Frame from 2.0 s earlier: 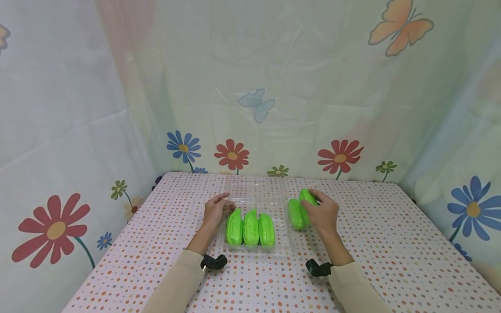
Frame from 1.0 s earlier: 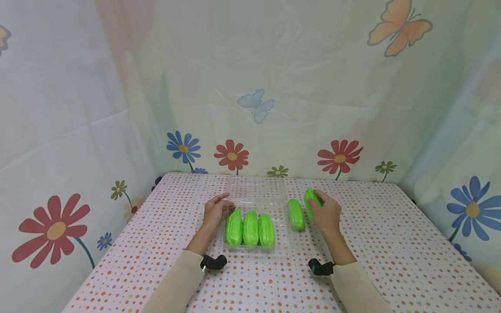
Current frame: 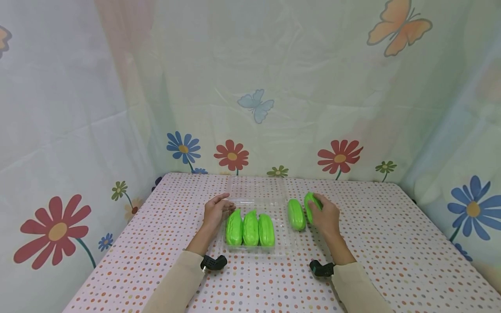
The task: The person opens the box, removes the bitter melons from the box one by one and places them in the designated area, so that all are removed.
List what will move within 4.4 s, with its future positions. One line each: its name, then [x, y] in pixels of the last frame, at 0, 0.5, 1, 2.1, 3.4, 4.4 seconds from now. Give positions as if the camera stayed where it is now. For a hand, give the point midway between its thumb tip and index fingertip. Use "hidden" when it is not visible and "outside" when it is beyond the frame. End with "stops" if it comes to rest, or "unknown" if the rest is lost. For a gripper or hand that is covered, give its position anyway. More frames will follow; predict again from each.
right hand: [325, 197] [322, 200] [323, 201] [330, 196] [324, 189] [305, 189]

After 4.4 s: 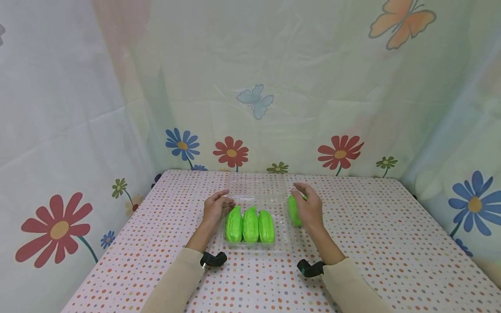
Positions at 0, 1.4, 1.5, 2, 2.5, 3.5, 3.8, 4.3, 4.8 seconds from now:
right hand: [305, 186] [275, 196] [273, 197] [269, 202] [268, 207] [271, 216] stops

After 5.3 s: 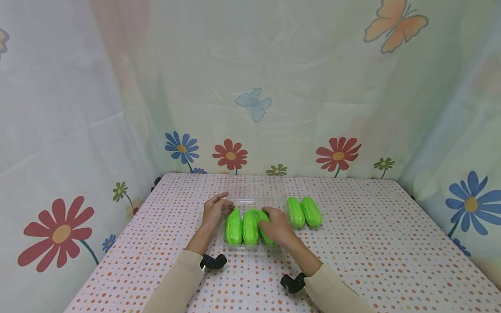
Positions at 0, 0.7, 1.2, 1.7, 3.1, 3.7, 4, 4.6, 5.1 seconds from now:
green bitter melon: [265, 227] [266, 223] [267, 219] [272, 213] [291, 202] [299, 200] [304, 198] [310, 198] [315, 198]
right hand: [272, 214] [273, 208] [274, 205] [279, 200] [298, 190] [306, 188] [312, 187] [319, 186] [324, 186]

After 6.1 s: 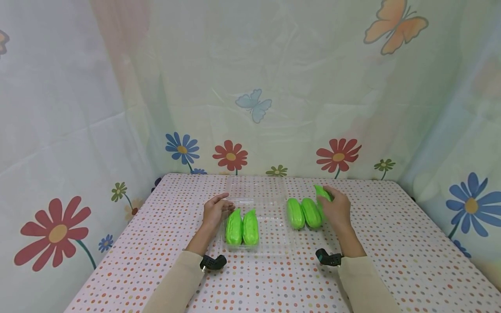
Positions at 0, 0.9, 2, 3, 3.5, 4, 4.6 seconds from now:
green bitter melon: [324, 202] [326, 208] [324, 212] stops
right hand: [334, 190] [335, 195] [334, 199] [337, 192] [328, 186] [313, 186] [294, 192]

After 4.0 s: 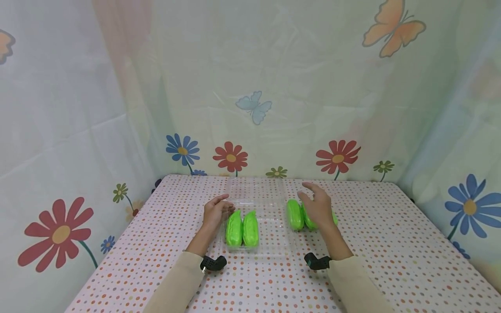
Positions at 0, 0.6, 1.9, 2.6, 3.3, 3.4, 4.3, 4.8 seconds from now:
right hand: [313, 187] [294, 193] [272, 207] [267, 215] [262, 221] stops

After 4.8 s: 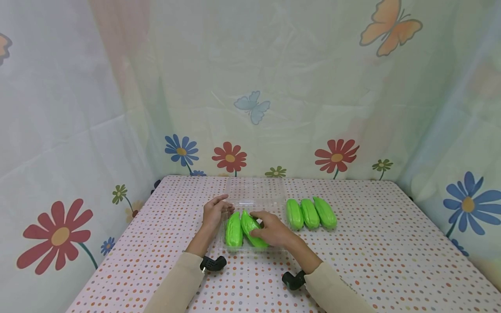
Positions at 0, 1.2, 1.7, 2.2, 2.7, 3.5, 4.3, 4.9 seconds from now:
green bitter melon: [254, 230] [263, 219] [264, 218] [266, 214] [270, 209] [279, 203] [287, 201] [293, 198]
right hand: [260, 223] [270, 208] [272, 207] [272, 203] [275, 197] [286, 190] [295, 187] [302, 184]

